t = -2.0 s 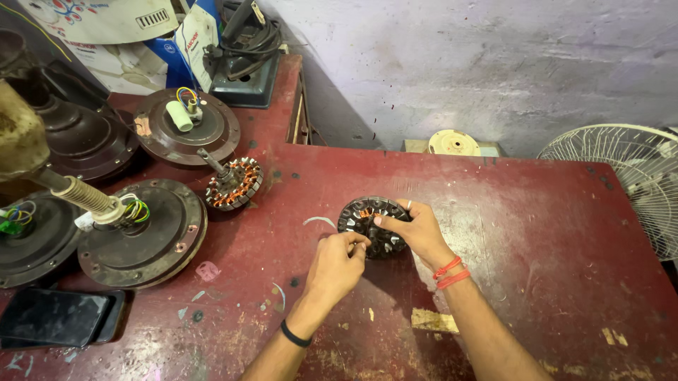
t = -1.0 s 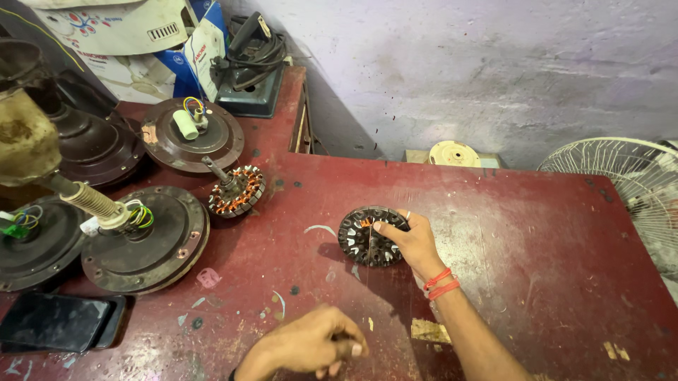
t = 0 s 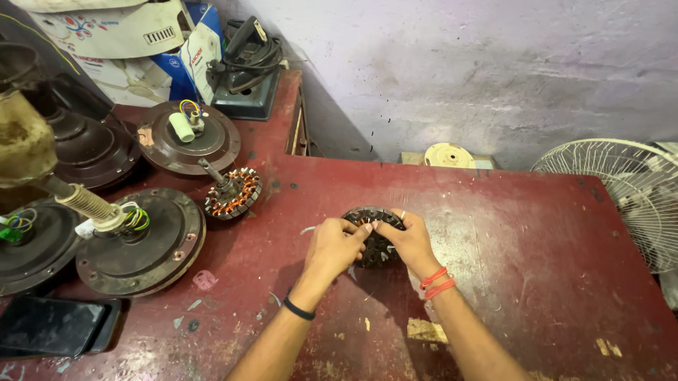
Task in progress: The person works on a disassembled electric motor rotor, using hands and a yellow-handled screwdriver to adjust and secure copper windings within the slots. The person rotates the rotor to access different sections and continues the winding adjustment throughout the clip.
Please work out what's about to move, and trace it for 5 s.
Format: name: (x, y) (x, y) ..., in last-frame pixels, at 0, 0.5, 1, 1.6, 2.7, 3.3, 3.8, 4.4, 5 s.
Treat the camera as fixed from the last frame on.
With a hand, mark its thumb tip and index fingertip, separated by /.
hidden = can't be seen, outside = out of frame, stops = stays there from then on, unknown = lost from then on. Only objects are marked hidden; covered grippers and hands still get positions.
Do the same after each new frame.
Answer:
left hand: (371, 225)/(362, 243) (362, 257)/(361, 258) (356, 233)/(359, 235) (362, 208)/(357, 208) (368, 216)/(357, 215) (366, 219)/(356, 220) (362, 216)/(357, 213) (379, 224)/(373, 219) (376, 230)/(370, 229)
right hand: (376, 223)/(374, 224) (378, 226)/(377, 207) (371, 232)/(370, 224) (374, 228)/(375, 207) (377, 222)/(379, 206) (376, 224)/(371, 207) (374, 224)/(367, 214) (377, 232)/(367, 211) (386, 235)/(375, 204)

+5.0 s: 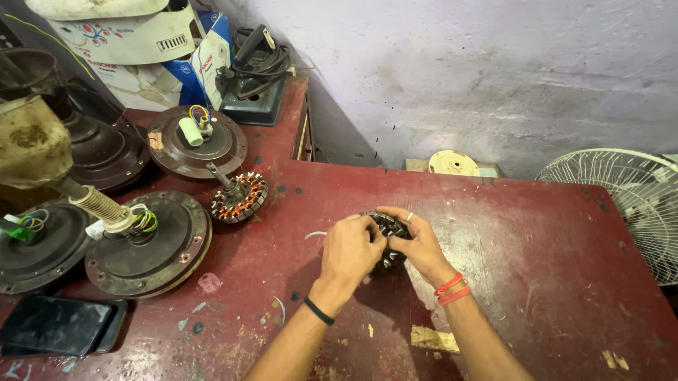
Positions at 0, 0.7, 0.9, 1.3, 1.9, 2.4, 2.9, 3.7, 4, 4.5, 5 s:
left hand: (379, 237)/(374, 236) (362, 228)/(357, 226) (363, 229)/(361, 235) (369, 224)/(364, 232) (364, 232)/(361, 238) (364, 238)/(363, 236) (362, 247)/(358, 248) (368, 229)/(362, 240) (362, 242)/(359, 250) (356, 251)/(365, 249) (369, 272)/(378, 269)
right hand: (390, 242)/(378, 211) (383, 228)/(379, 221) (384, 229)/(379, 221) (382, 237)/(378, 222) (378, 235)/(379, 220) (378, 236)/(376, 226) (376, 237)/(379, 221) (378, 232)/(377, 231) stops

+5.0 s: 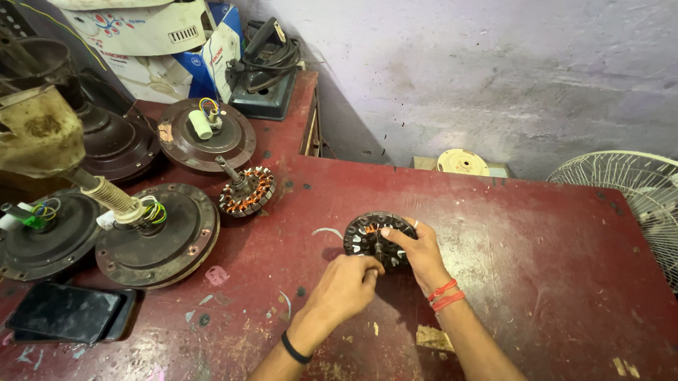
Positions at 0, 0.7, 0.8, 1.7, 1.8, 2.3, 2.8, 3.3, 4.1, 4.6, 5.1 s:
left hand: (373, 270)/(382, 267) (379, 231)/(376, 212) (378, 231)/(375, 214) (381, 230)/(376, 215) (381, 232)/(377, 215) (377, 219)/(376, 210) (385, 226)/(379, 212) (384, 225)/(380, 212) (382, 225)/(378, 213) (370, 248)/(364, 214) (371, 267)/(377, 271)
right hand: (384, 231)/(384, 227) (382, 256)/(390, 250) (371, 261)/(374, 263) (367, 370)/(375, 374) (380, 369)/(389, 375) (380, 240)/(376, 246) (360, 296)/(362, 305) (381, 248)/(365, 251) (393, 317)/(387, 307) (381, 245)/(366, 230) (375, 249)/(369, 236)

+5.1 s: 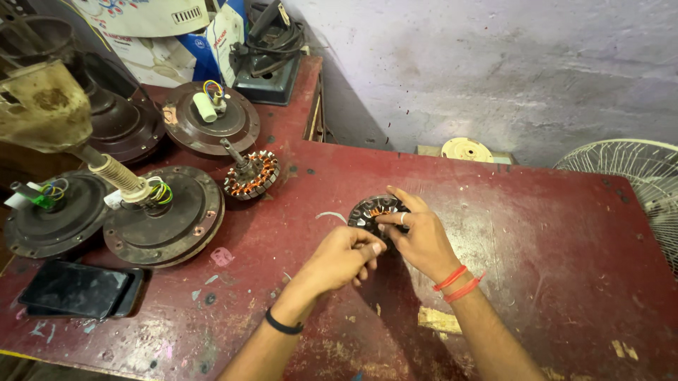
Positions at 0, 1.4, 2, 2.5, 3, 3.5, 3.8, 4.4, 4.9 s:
black slotted motor rotor with copper winding: (378, 220) (392, 227) (392, 226) (390, 222) (387, 223) stops
left hand: (379, 247)/(385, 251) (378, 203)/(376, 211) (382, 206)/(381, 218) (381, 205)/(376, 223) (383, 223)/(375, 239) (375, 241)/(368, 259) (373, 248)/(367, 263) (371, 276)/(367, 282) (359, 313)/(344, 325)
right hand: (383, 230)/(378, 218) (389, 218)/(395, 193) (390, 219)/(388, 197) (392, 216)/(389, 203) (394, 219)/(390, 211) (392, 224)/(391, 209) (395, 223)/(392, 214) (391, 216)/(389, 210) (392, 217)/(391, 211)

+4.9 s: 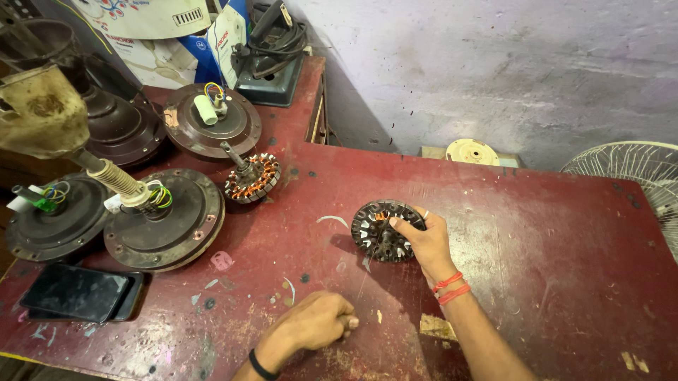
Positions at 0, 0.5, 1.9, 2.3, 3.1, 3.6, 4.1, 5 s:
black slotted motor rotor with copper winding: (388, 231) (386, 227) (369, 213) (368, 206) (368, 202) stops
left hand: (359, 320)/(343, 332) (339, 247)/(328, 212) (365, 202)/(368, 189) (362, 193)/(367, 183) (358, 183)/(366, 175) (357, 182)/(365, 178) (358, 182)/(365, 177) (373, 190)/(370, 178)
right hand: (393, 221)/(393, 215) (391, 216)/(392, 211) (379, 202)/(377, 193) (378, 193)/(375, 187) (375, 208)/(362, 198) (368, 208)/(368, 200) (381, 217)/(366, 212) (389, 188)/(386, 180)

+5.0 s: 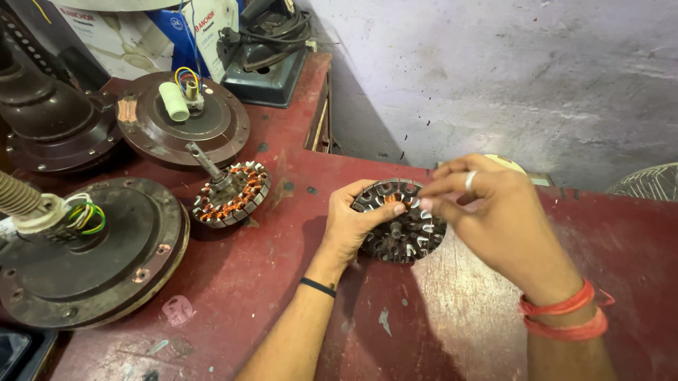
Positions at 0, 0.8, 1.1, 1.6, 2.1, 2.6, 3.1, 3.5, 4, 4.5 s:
left hand: (401, 208)/(395, 191) (402, 207)/(398, 191) (399, 193)/(400, 185) (413, 208)/(396, 224) (397, 192)/(390, 217) (397, 197)/(385, 215) (383, 228)/(376, 242) (381, 250)/(366, 269) (385, 214)/(372, 222) (367, 241)/(366, 247)
right hand: (428, 204)/(424, 193) (437, 179)/(434, 173) (439, 184)/(426, 174) (426, 187)/(416, 176) (409, 198)/(409, 174) (410, 200)/(407, 181) (402, 211)/(396, 194) (400, 215)/(396, 191) (400, 209)/(396, 199) (400, 215)/(397, 208)

